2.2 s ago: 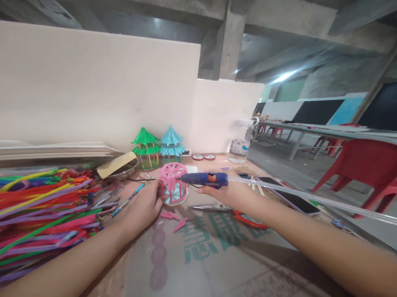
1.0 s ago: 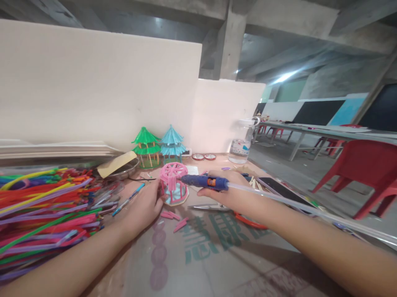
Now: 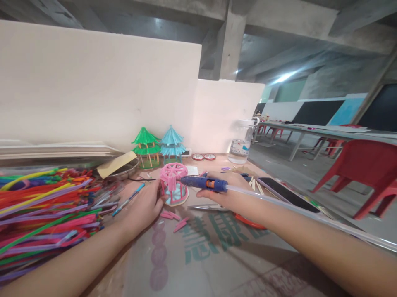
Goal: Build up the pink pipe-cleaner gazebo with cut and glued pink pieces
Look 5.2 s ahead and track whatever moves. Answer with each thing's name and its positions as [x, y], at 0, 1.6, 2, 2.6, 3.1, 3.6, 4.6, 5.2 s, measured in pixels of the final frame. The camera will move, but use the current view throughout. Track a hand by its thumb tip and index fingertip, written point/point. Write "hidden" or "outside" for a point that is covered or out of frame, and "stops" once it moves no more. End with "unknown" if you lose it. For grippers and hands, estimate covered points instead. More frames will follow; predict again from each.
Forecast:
blue hot glue gun: [203, 183] [205, 153] [199, 159] stops
short pink pipe-cleaner piece: [175, 216] [175, 216] [175, 216] [175, 216] [174, 216] [185, 179] [181, 180] [177, 177]
right hand: [196, 192]/[206, 190] [204, 161]/[206, 161] [199, 166]/[202, 166] [199, 184]/[202, 187] [176, 219]/[178, 221] [184, 184]/[186, 187] [183, 189]/[186, 193] [182, 192]/[177, 174]

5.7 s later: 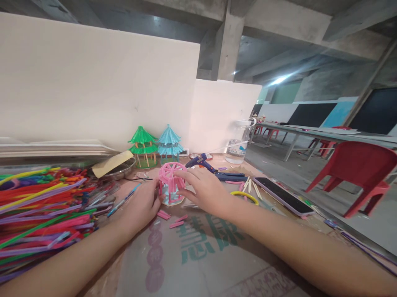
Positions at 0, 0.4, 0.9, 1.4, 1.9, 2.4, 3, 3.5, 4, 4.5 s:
right hand: [178, 191]/[175, 176] [179, 189]/[177, 178] [179, 189]/[176, 177] [179, 189]/[176, 177] [180, 187]/[175, 177] [175, 194]/[175, 176] [174, 193]/[172, 179] [174, 192]/[172, 179] [178, 190]/[176, 179] [192, 171]/[194, 174]

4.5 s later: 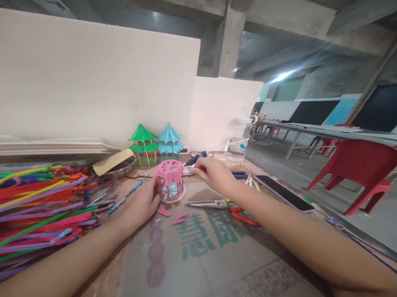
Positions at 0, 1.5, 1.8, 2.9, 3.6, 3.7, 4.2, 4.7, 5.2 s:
blue hot glue gun: [197, 158] [209, 151] [207, 160] [200, 172] stops
right hand: [192, 169]/[195, 172] [203, 161]/[201, 164] [203, 168]/[205, 179] [193, 182]/[193, 176] [192, 181]/[199, 178] [192, 181]/[199, 177] [192, 184]/[201, 180] [191, 188]/[197, 182] [190, 185]/[201, 180]

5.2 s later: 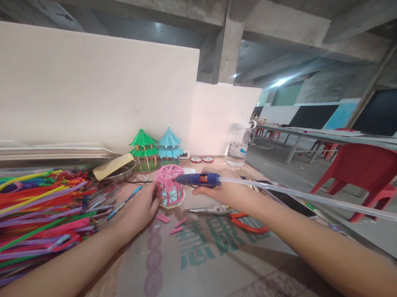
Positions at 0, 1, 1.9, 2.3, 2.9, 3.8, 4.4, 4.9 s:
blue hot glue gun: [198, 179] [207, 152] [198, 163] stops
short pink pipe-cleaner piece: [163, 218] [163, 218] [163, 218] [163, 218] [162, 215] [181, 176] [178, 181] [177, 182]
right hand: [190, 190]/[201, 185] [202, 160]/[202, 164] [209, 171]/[212, 173] [167, 227]/[174, 221] [164, 216]/[162, 216] [185, 179]/[177, 176] [181, 189]/[181, 187] [181, 190]/[178, 189]

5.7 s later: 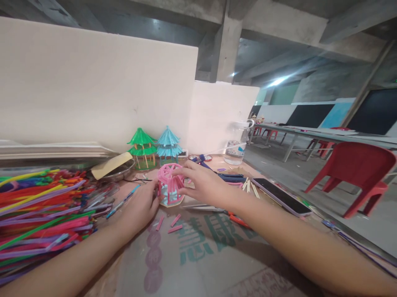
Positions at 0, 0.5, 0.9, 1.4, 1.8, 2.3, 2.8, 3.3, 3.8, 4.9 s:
left hand: [161, 195]/[164, 192] [160, 194]/[163, 191] [161, 195]/[163, 188] [161, 194]/[166, 188] [152, 187]/[150, 167] [173, 189]/[173, 161] [169, 189]/[172, 168] [170, 187]/[173, 175] [171, 184]/[170, 181] [169, 185]/[170, 180]
right hand: [178, 191]/[172, 176] [177, 190]/[174, 177] [176, 190]/[174, 179] [188, 163]/[191, 165] [195, 166]/[195, 170] [190, 174]/[193, 182] [194, 183]/[185, 178] [181, 190]/[180, 193] stops

